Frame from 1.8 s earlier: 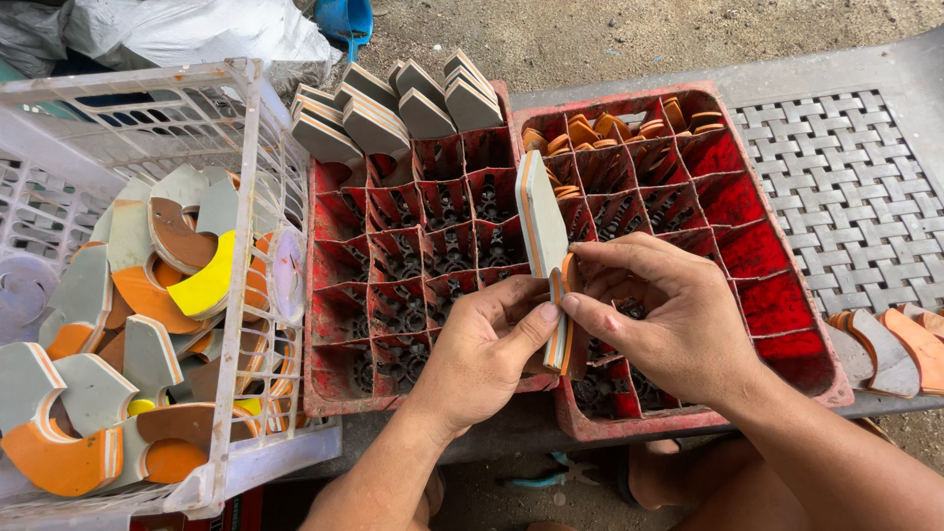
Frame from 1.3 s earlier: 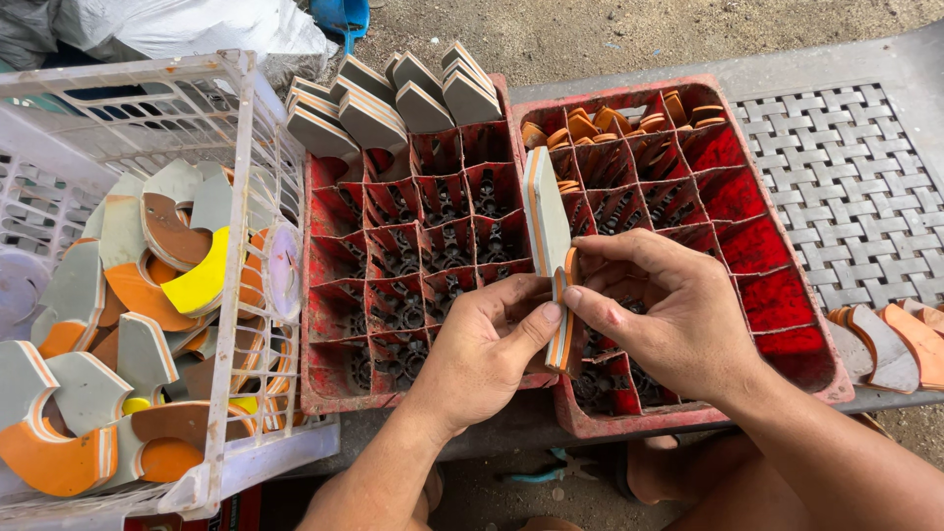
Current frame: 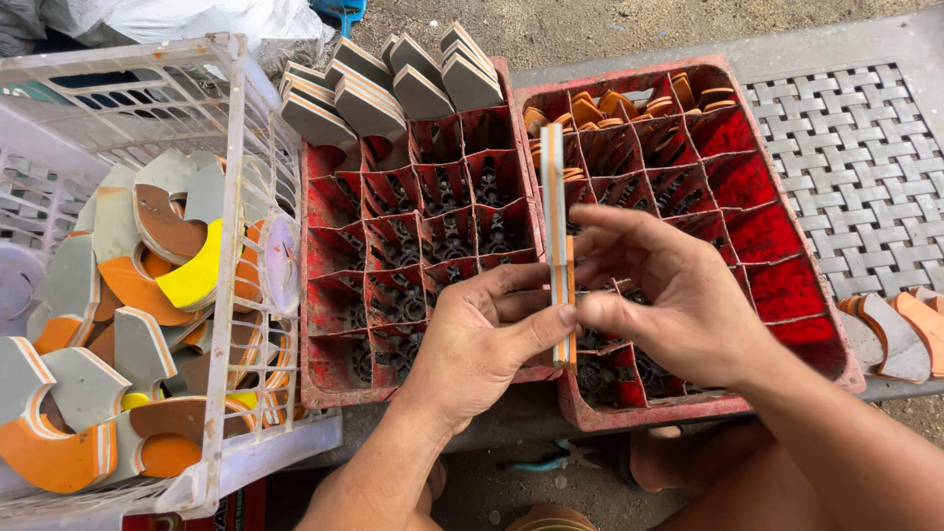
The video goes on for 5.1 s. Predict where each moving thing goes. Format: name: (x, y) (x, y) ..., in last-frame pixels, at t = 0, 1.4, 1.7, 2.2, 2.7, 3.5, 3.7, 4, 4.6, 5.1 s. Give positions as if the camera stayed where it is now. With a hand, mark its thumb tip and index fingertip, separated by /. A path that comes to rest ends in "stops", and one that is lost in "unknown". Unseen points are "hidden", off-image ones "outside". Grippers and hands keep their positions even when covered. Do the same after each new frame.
grey layered curved foam blank: (559, 248) (564, 261) (571, 230) (597, 240) (610, 232) (603, 227) (607, 217) (642, 239) (617, 268) (830, 156)
brown and orange curved handle piece: (572, 299) (577, 306) (572, 298) (589, 316) (583, 303) (585, 290) (593, 284) (620, 299) (700, 257) (763, 224)
left hand: (567, 310)/(567, 271) (573, 323)/(574, 294) (574, 334)/(563, 300) (575, 327)/(570, 296) (593, 363)/(573, 273) (576, 312)/(559, 310) (584, 308)/(560, 313) (584, 318)/(599, 303) (609, 331)/(602, 314) (535, 166)/(531, 156)
right hand: (576, 318)/(573, 214) (585, 285)/(566, 255) (597, 266)/(599, 251) (611, 265)/(624, 260) (617, 272)/(642, 266) (612, 258)/(598, 230) (617, 256)/(602, 225) (642, 262)/(598, 228) (589, 291)/(568, 253) (776, 180)/(752, 151)

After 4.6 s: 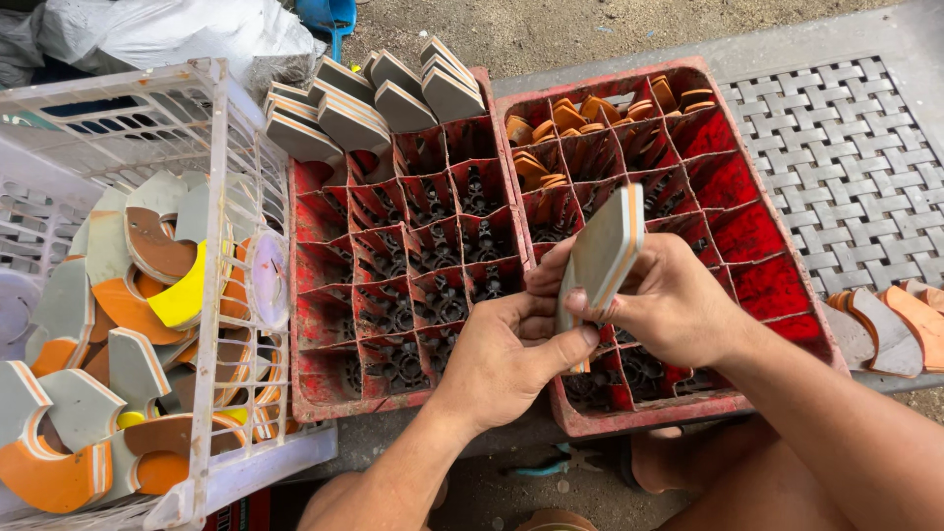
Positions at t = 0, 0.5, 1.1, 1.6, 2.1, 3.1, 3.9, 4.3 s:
grey layered curved foam blank: (599, 273) (802, 156) (877, 203) (858, 196) (658, 250) (632, 260) (614, 261) (616, 261)
brown and orange curved handle piece: (678, 260) (741, 224) hidden hidden (643, 312) hidden hidden hidden
brown and orange curved handle piece: hidden hidden hidden (553, 154) (616, 217) (564, 313) (569, 306) (570, 303)
left hand: (592, 335)/(588, 319) (518, 174)/(514, 165) (541, 156)/(540, 153) (550, 141)/(537, 138) (652, 219)/(592, 253) (583, 352)/(561, 305) (581, 343)/(570, 308) (580, 343)/(570, 309)
right hand: (570, 296)/(551, 260) (751, 181)/(728, 152) (822, 215)/(805, 185) (794, 217)/(771, 178) (639, 270)/(631, 231) (599, 303)/(579, 262) (585, 297)/(569, 267) (586, 298)/(567, 277)

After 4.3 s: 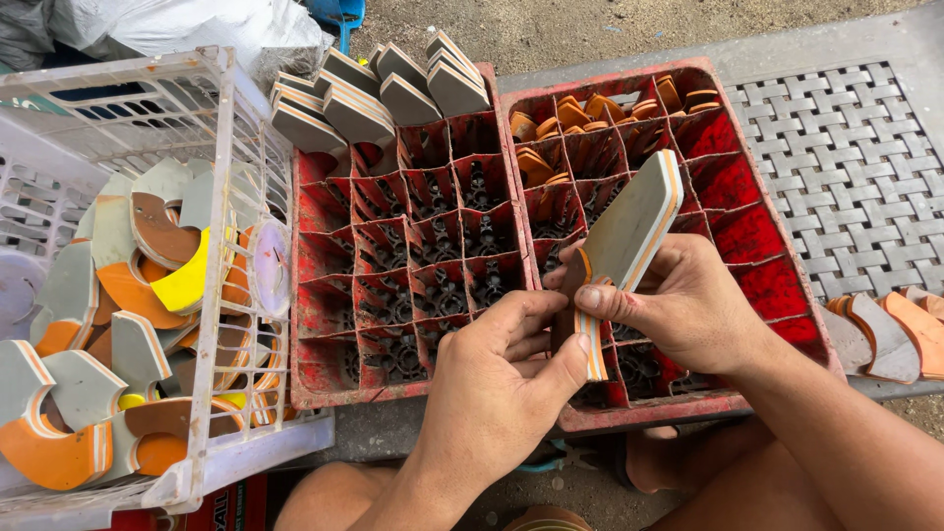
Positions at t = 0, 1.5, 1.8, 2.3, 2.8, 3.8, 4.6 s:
grey layered curved foam blank: (619, 258) (595, 263) (595, 263) (599, 256) (654, 256) (607, 236) (587, 241)
brown and orange curved handle piece: hidden hidden hidden (606, 330) (632, 349) (620, 308) (571, 310)
brown and orange curved handle piece: (572, 299) (573, 304) (573, 304) (580, 317) (595, 327) (593, 308) (554, 294)
left hand: (582, 339)/(571, 305) (587, 333)/(581, 328) (584, 330)/(579, 325) (587, 332)/(577, 318) (569, 338)/(566, 324) (635, 375)/(618, 310) (608, 346)/(550, 281)
right hand: (588, 294)/(569, 273) (577, 299)/(562, 288) (574, 300)/(560, 288) (582, 289)/(575, 282) (612, 310)/(583, 271) (642, 290)/(585, 275) (597, 287)/(575, 258)

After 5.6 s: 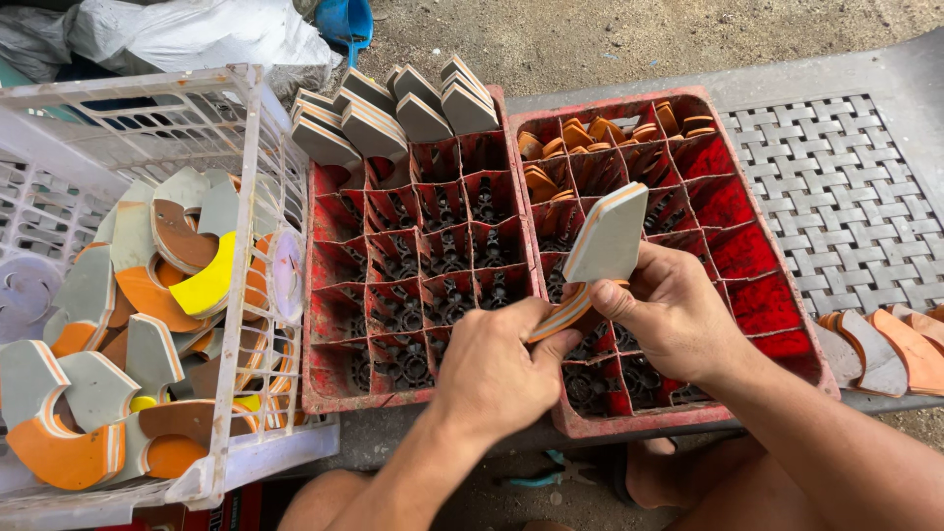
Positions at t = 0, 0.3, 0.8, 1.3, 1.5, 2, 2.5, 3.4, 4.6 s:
grey layered curved foam blank: (599, 258) (550, 228) (111, 306) (154, 296) stops
brown and orange curved handle piece: (578, 316) (521, 288) (100, 372) (132, 368) stops
brown and orange curved handle piece: (555, 313) (504, 296) hidden hidden hidden hidden hidden hidden hidden
grey layered curved foam blank: (373, 139) (373, 139) (373, 139) (373, 139) (373, 139) (373, 139) (372, 131) (439, 241) (468, 233)
left hand: (577, 330)/(565, 322) (514, 318)/(498, 313) (51, 367)/(35, 389) (500, 386)/(462, 346) (570, 432)/(536, 391) (524, 441)/(489, 385) (464, 391)/(476, 367) (413, 322)/(423, 272) (473, 270)/(491, 249)
right hand: (591, 286)/(579, 270) (603, 286)/(592, 229) (633, 269)/(626, 237) (601, 261)/(605, 255) (524, 219)/(521, 207) (371, 156)/(392, 131) (366, 139)/(390, 124) (426, 151)/(407, 171) (579, 187)/(570, 188)

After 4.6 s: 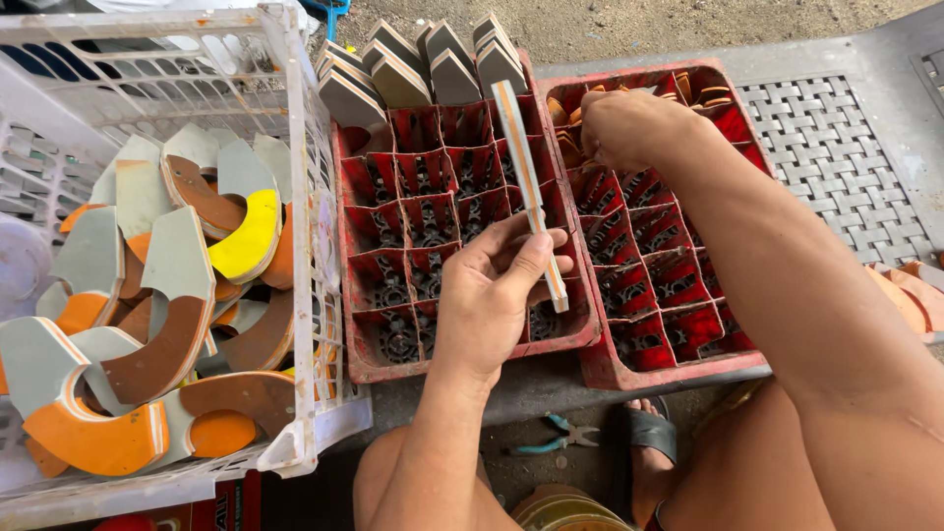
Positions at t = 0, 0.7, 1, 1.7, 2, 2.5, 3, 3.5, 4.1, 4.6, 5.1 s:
grey layered curved foam blank: (529, 199) (550, 184) (594, 205) (648, 237) (651, 239) (652, 247) (649, 243) (650, 235) (646, 232) (647, 235) (640, 240)
brown and orange curved handle piece: hidden (585, 139) (671, 210) (675, 289) (671, 290) (673, 292) (676, 291) (671, 275) (672, 277) stops
left hand: (542, 236)/(552, 215) (572, 216)/(574, 197) (607, 234)/(619, 222) (667, 271)/(669, 259) (669, 275)/(667, 254) (671, 284)/(670, 267) (689, 300)/(680, 283) (691, 295)/(676, 271) (685, 289)/(673, 266) (686, 294)/(678, 277) (677, 293)/(672, 276)
right hand: (608, 156)/(596, 157) (608, 110)/(590, 92) (702, 153)/(675, 148) (681, 278)/(680, 232) (679, 278)/(674, 233) (678, 279)/(674, 232) (680, 273)/(677, 233) (687, 279)/(673, 223) (681, 363)/(668, 213) (677, 366)/(670, 212) (673, 367)/(664, 220)

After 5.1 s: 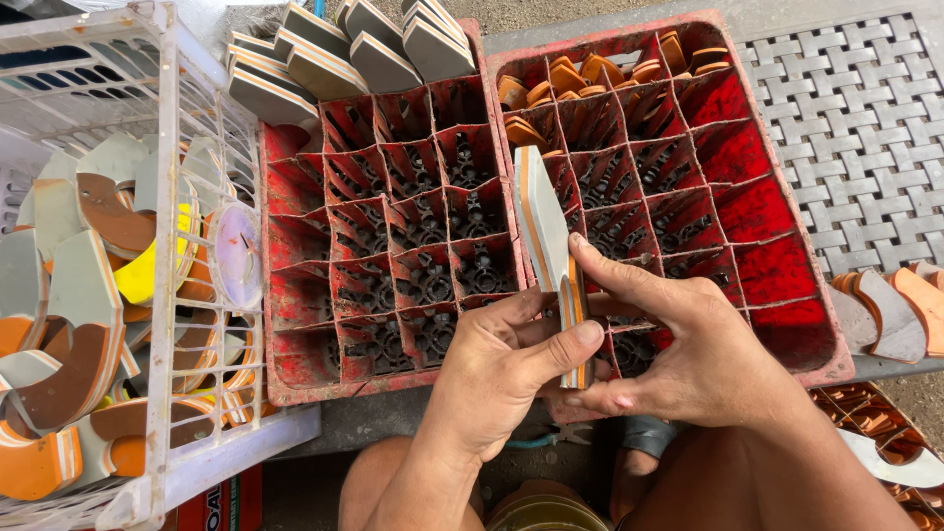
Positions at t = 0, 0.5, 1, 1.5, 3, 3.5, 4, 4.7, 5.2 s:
grey layered curved foam blank: (552, 261) (579, 282) (574, 269) (633, 245) (631, 231) (537, 262) (392, 228) (386, 219) (438, 240)
brown and orange curved handle piece: (580, 310) (591, 317) (595, 329) (624, 338) (584, 282) (526, 302) (417, 282) (400, 260) (440, 281)
orange curved handle piece: hidden hidden hidden hidden hidden hidden hidden (519, 145) (522, 219)
left hand: (585, 327)/(593, 301) (605, 348)/(601, 292) (616, 362)/(612, 310) (608, 355)/(611, 347) (582, 301)/(570, 297) (549, 319)/(550, 285) (407, 266)/(423, 235) (406, 273)/(424, 245) (434, 287)/(469, 261)
right hand: (579, 409)/(580, 238) (589, 315)/(581, 255) (616, 305)/(606, 265) (658, 301)/(635, 258) (601, 261)/(616, 267) (573, 284)/(559, 277) (556, 157)/(531, 155) (546, 131)/(519, 132) (566, 158)/(556, 135)

